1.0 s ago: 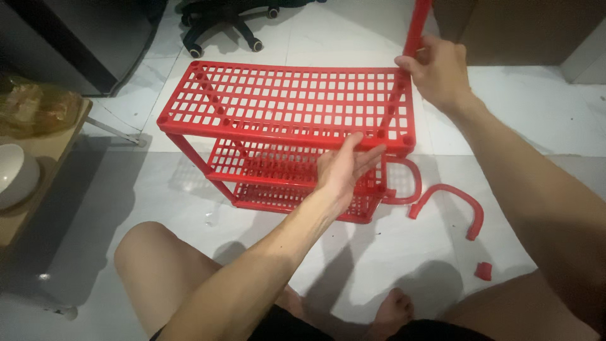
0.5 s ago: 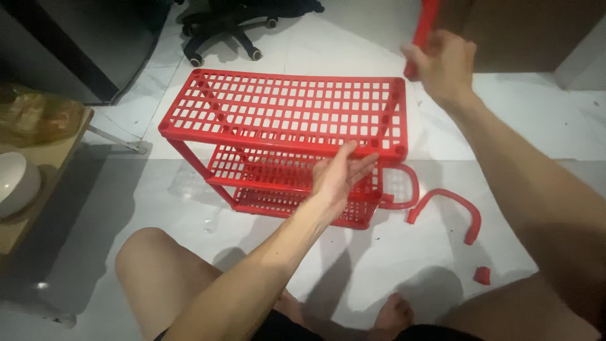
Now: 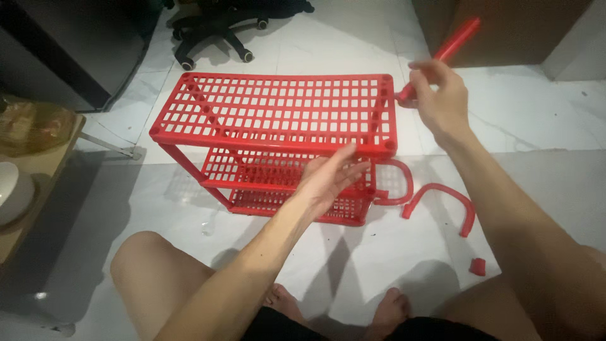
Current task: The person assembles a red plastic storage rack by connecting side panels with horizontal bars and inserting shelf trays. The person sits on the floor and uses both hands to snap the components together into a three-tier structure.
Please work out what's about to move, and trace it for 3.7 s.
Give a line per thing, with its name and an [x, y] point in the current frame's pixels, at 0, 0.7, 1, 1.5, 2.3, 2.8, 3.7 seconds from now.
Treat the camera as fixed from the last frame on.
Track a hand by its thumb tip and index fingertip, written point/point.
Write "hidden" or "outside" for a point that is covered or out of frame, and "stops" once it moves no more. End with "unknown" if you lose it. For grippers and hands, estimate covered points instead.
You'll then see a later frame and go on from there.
straight red plastic bar: [439, 58] [412, 147] [397, 151] [391, 163] [387, 165] stops
left hand: [350, 148]/[357, 154] [370, 155]/[379, 152] [383, 166]/[379, 157] [394, 151]/[384, 153] [394, 148]/[389, 140] [378, 128]/[390, 144] [380, 133]/[387, 134]
right hand: [416, 74]/[421, 56] [387, 164]/[390, 150] [379, 174]/[384, 156] [371, 181]/[379, 162] [383, 185]/[380, 172] [381, 187]/[374, 164] [378, 181]/[383, 161]

